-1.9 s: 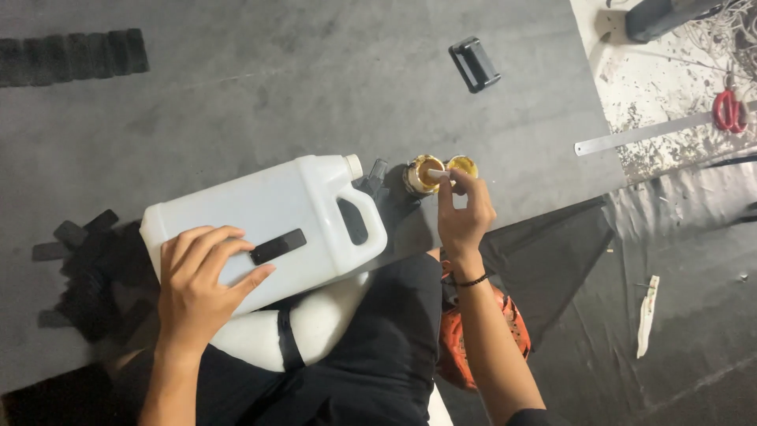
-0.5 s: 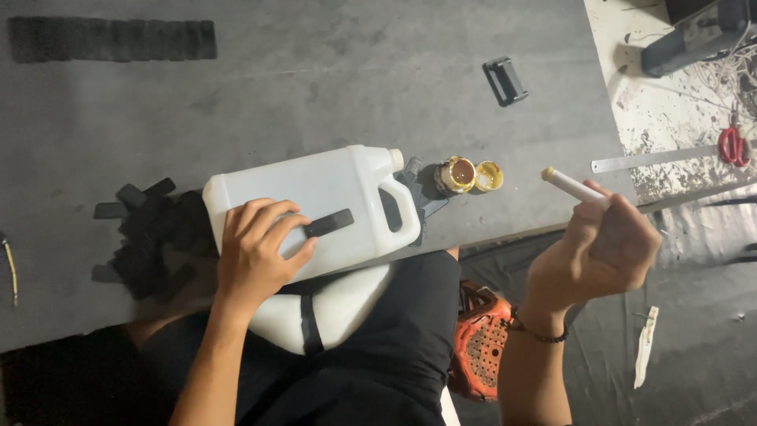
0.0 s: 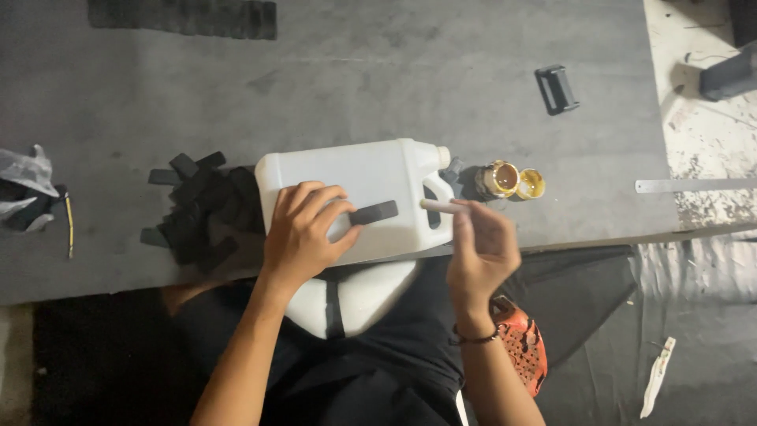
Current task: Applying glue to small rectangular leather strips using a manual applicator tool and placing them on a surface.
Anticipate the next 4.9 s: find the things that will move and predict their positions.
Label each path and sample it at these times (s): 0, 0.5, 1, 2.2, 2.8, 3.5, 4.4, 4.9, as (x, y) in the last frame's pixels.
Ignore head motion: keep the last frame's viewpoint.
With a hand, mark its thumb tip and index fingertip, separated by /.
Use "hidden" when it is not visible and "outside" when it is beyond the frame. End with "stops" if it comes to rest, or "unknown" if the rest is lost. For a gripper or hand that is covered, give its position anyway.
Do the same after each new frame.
white glue applicator stick: (444, 207) (393, 215) (398, 207) (384, 224) (395, 209) (397, 205) (375, 219) (381, 238)
right hand: (456, 210)/(471, 201) (400, 217)/(405, 209) (406, 209)/(405, 204) (391, 227)/(388, 223) (404, 212)/(400, 207) (406, 208)/(403, 203) (384, 222)/(378, 220) (391, 240)/(390, 236)

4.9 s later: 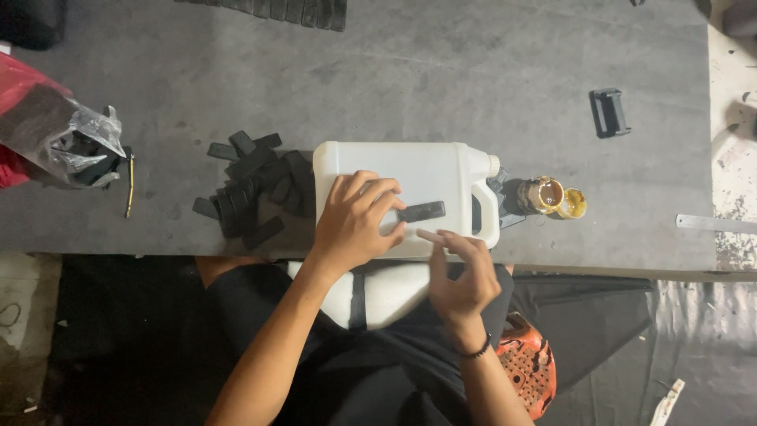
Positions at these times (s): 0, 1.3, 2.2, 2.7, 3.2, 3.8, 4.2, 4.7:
white glue applicator stick: (433, 237) (473, 187) (404, 108) stops
black rectangular leather strip: (421, 212) (416, 186) (357, 23) (353, 11) stops
left hand: (406, 220)/(395, 211) (398, 199)/(399, 184) (361, 43)/(351, 34) (358, 34)/(348, 40) (341, 25)/(354, 32) (351, 37)/(354, 41) (357, 55)/(356, 54) (356, 55)/(354, 57)
right hand: (441, 239)/(443, 235) (491, 191)/(502, 184) (417, 112)/(422, 108) stops

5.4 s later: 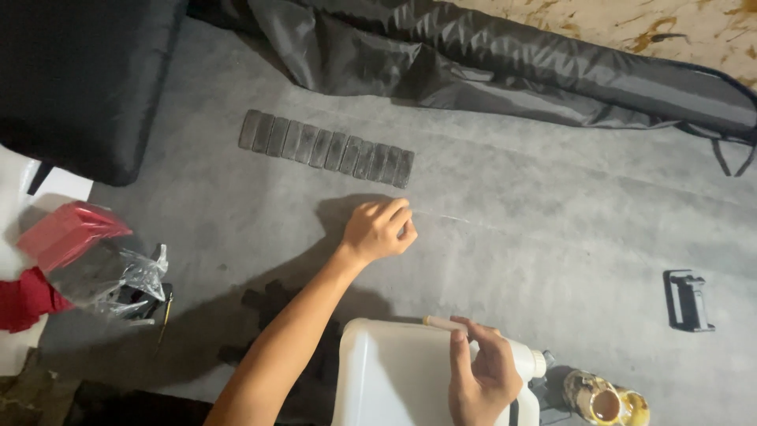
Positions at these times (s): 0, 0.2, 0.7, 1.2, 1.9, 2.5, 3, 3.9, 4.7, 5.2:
white glue applicator stick: (446, 324) (451, 332) outside outside outside outside outside outside outside outside
left hand: (404, 217)/(400, 223) (395, 218)/(392, 229) (280, 390)/(278, 387) (323, 355)/(314, 339) outside outside outside outside outside outside/(474, 423)
right hand: (459, 332)/(465, 326) (466, 342)/(475, 336) outside outside outside outside outside outside outside outside

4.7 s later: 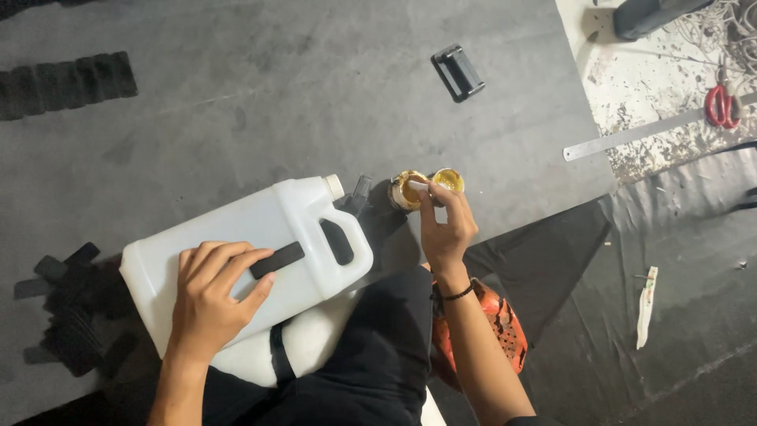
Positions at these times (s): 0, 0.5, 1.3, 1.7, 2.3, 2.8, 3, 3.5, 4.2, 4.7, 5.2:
white glue applicator stick: (422, 188) (443, 193) (531, 162) (522, 169) (444, 187) (297, 253) (293, 254) (282, 255) (264, 279) (272, 264) (244, 279)
black rectangular leather strip: (277, 259) (275, 260) (273, 262) (273, 260) (271, 260) (265, 266) stops
left hand: (270, 271)/(269, 257) (264, 276)/(264, 256) (265, 276)/(261, 260) (267, 274)/(259, 260) (267, 274)/(256, 258) (254, 282)/(244, 271) (255, 288)/(242, 276) (256, 286)/(242, 275) (261, 285)/(241, 279) stops
right hand: (426, 190)/(429, 188) (461, 189)/(463, 186) (564, 167)/(560, 157) (555, 173)/(551, 162) (459, 190)/(469, 183) (311, 250)/(324, 232) (303, 250)/(318, 233) (291, 252)/(307, 232) (273, 275)/(262, 276) (285, 262)/(274, 262) (257, 279)/(244, 282)

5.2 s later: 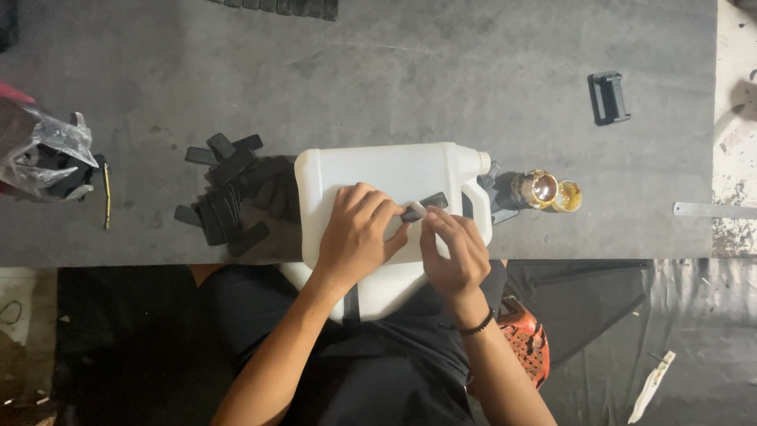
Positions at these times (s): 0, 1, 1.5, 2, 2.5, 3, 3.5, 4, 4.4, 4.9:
white glue applicator stick: (422, 212) (460, 207) (454, 218) (447, 220) (428, 216) (442, 207) (449, 224) (449, 239) (488, 247) (486, 258)
black rectangular leather strip: (425, 207) (425, 207) (424, 207) (425, 207) (424, 209) (423, 208) (424, 208) (421, 210) (422, 207) (405, 202)
left hand: (417, 226)/(400, 216) (416, 222)/(398, 215) (414, 222)/(399, 215) (410, 222)/(398, 216) (415, 223)/(399, 217) (414, 221)/(396, 217) (411, 221)/(399, 216) (419, 236)/(398, 227) (398, 204)/(406, 201) (392, 186)/(417, 184)
right hand: (430, 216)/(426, 214) (472, 210)/(469, 206) (464, 220)/(461, 218) (456, 224)/(454, 220) (433, 218)/(430, 215) (451, 209)/(449, 205) (459, 227)/(458, 223) (461, 241)/(468, 239) (500, 255)/(514, 248) (499, 266)/(513, 257)

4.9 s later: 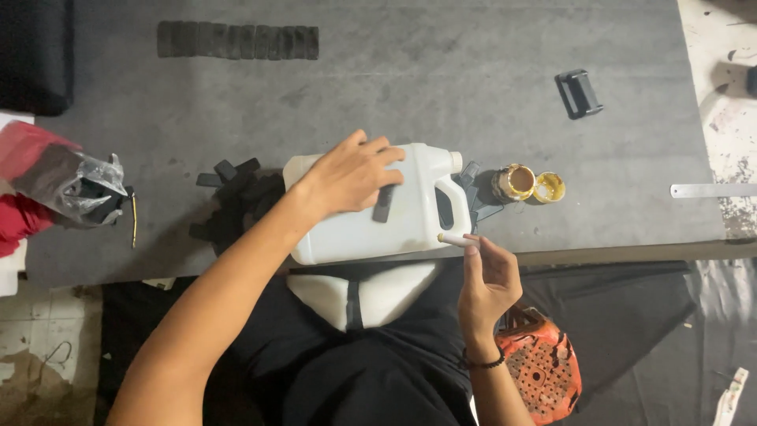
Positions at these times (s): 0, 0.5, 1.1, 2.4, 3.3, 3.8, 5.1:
white glue applicator stick: (458, 240) (466, 231) (533, 205) (538, 193) (523, 188) (413, 198) (413, 192)
left hand: (371, 187)/(393, 182) (386, 219)/(366, 197) (380, 214)/(378, 199) (383, 211)/(380, 199) (381, 212)/(376, 201) (381, 213)/(371, 203) (381, 215)/(370, 205)
right hand: (469, 246)/(484, 237) (477, 236)/(489, 227) (544, 213)/(558, 210) (547, 195)/(555, 189) (535, 195)/(545, 191) (420, 202)/(421, 194) (424, 197)/(421, 188)

